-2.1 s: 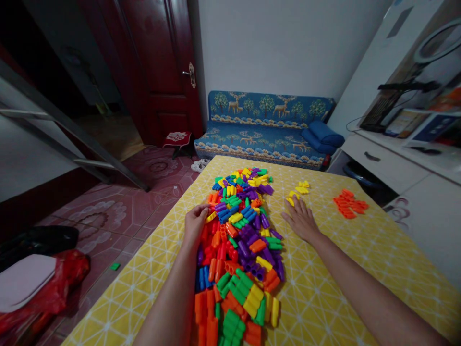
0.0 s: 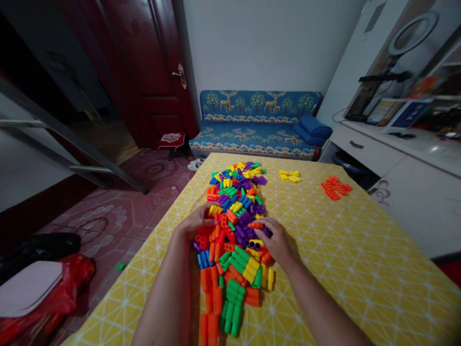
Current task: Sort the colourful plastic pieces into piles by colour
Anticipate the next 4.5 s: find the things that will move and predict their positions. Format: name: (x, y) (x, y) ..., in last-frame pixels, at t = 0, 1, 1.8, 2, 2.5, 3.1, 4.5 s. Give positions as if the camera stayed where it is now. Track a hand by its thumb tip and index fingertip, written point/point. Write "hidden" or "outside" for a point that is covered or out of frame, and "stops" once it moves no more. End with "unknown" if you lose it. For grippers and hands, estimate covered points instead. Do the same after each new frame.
left hand: (219, 223)/(221, 208) (225, 224)/(230, 208) (229, 210)/(227, 214) (229, 210)/(226, 215) (227, 210)/(225, 214) (228, 215)/(228, 213) (223, 201)/(230, 208)
right hand: (257, 228)/(253, 226) (258, 228)/(256, 223) (239, 231)/(235, 217) (236, 225)/(233, 220) (239, 215)/(237, 215) (229, 227)/(226, 209) (216, 241)/(210, 221)

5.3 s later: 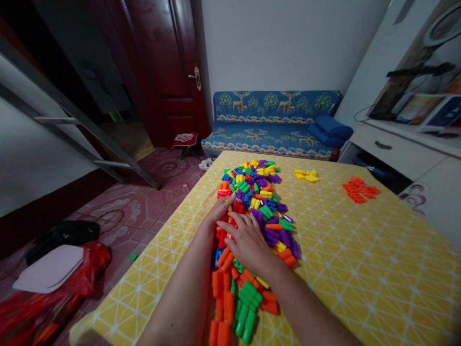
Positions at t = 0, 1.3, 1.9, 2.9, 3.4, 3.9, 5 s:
joined green and yellow pieces: (260, 264) (260, 264) (260, 264) (283, 220) (281, 219) hidden hidden
left hand: (237, 194)/(243, 203) (228, 191)/(242, 197) (239, 197)/(242, 196) (246, 198)/(244, 200) (283, 224)/(276, 223) (254, 202)/(258, 189) (260, 165)/(262, 174)
right hand: (227, 238)/(219, 223) (235, 235)/(232, 228) (301, 211)/(304, 205) (282, 209)/(283, 213) (289, 209)/(285, 215) (291, 208)/(279, 217) (305, 207)/(284, 211)

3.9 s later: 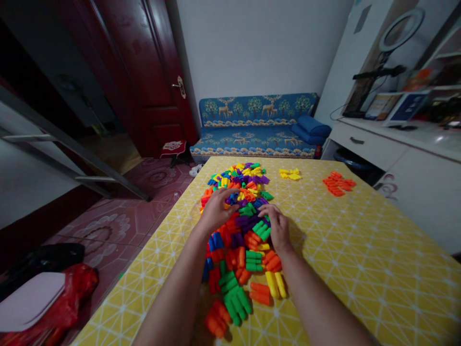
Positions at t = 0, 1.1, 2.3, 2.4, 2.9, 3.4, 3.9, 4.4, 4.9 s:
orange plastic piece: hidden (235, 183) (252, 197) (250, 195) (252, 201) (250, 197) (255, 201) (259, 204) (261, 206)
left hand: (238, 206)/(241, 192) (241, 169)/(245, 177) (257, 202)/(255, 193) (253, 199)/(251, 192) (255, 204)/(256, 199) (250, 198)/(251, 193) (255, 203)/(256, 198) (258, 208)/(258, 199) (253, 209)/(259, 195)
right hand: (272, 208)/(263, 218) (286, 205)/(268, 211) (260, 210)/(263, 197) (259, 210)/(258, 202) (259, 210)/(257, 199) (263, 207)/(262, 199) (265, 207)/(266, 199) (261, 206)/(261, 204) (259, 208)/(260, 207)

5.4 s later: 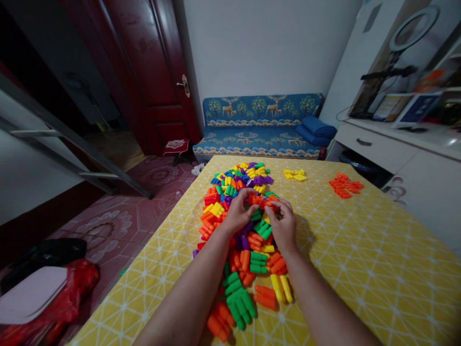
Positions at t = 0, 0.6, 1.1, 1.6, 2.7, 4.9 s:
orange plastic piece: (268, 204) (267, 205) (274, 199) (323, 211) hidden hidden
orange plastic piece: (254, 200) (261, 202) (280, 196) (349, 207) hidden hidden
left hand: (260, 205)/(257, 195) (262, 205)/(265, 194) (259, 202)/(261, 193) (258, 201)/(262, 198) (258, 204)/(262, 204) (257, 204)/(262, 204)
right hand: (268, 206)/(270, 204) (269, 206)/(267, 202) (275, 201)/(279, 198) (336, 218)/(344, 206) unknown

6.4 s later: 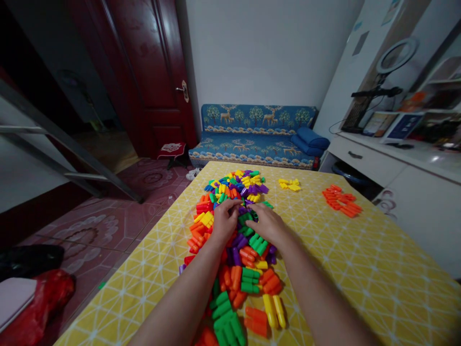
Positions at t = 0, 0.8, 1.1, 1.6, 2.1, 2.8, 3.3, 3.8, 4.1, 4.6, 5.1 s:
green plastic piece: (249, 217) (249, 204) (246, 206) (236, 201) (236, 201) (238, 203) (237, 203) (233, 206) (233, 205) (236, 206) (237, 205)
green plastic piece: hidden hidden hidden (246, 230) (274, 200) (267, 203) stops
left hand: (236, 208)/(244, 204) (248, 208)/(248, 197) (248, 209)/(247, 200) (240, 203)/(235, 198) (240, 204)/(236, 200) (242, 206)/(240, 200) (240, 208)/(242, 198) (235, 211)/(240, 199) (232, 212)/(240, 199) (234, 213)/(242, 200) (237, 208)/(242, 199)
right hand: (247, 222)/(247, 207) (250, 207)/(246, 196) (249, 212)/(247, 188) (250, 236)/(243, 227) (273, 201)/(274, 198) (265, 209)/(263, 202) (268, 210)/(265, 200) (251, 219)/(253, 206) (250, 223)/(249, 207) (250, 220)/(247, 210) (254, 224)/(251, 209)

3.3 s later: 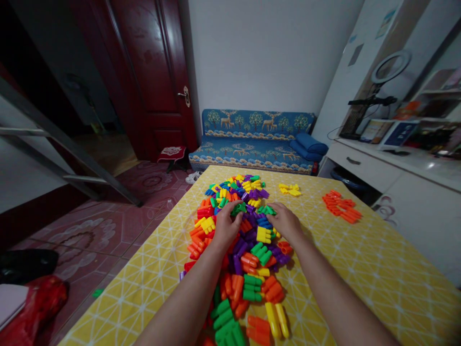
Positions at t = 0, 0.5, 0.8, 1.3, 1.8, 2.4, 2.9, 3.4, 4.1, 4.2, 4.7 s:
green plastic piece: (238, 209) (235, 211) (234, 210) (238, 211) (239, 210) (244, 217) (244, 217) hidden hidden hidden hidden
yellow plastic piece: (207, 225) (207, 225) (207, 225) (207, 225) (207, 225) (207, 225) (206, 224) (221, 213) hidden hidden hidden
orange plastic piece: hidden hidden hidden hidden hidden hidden (228, 241) (228, 241) (243, 228) (242, 229) (251, 229)
left hand: (241, 213)/(243, 203) (236, 216)/(241, 204) (233, 217)/(241, 204) (236, 218)/(243, 205) (238, 213)/(243, 204) (236, 194)/(243, 198) (206, 226)/(196, 217) (232, 220)/(220, 206) (228, 210)/(235, 205) (228, 210)/(234, 206) (236, 209)/(239, 211)
right hand: (269, 215)/(266, 205) (252, 224)/(254, 211) (251, 228)/(250, 212) (251, 226)/(248, 215) (255, 229)/(252, 214) (272, 211)/(261, 211) (281, 209)/(270, 211) (279, 209)/(268, 211) (240, 233)/(237, 215) (239, 233)/(235, 216) (248, 235)/(243, 219)

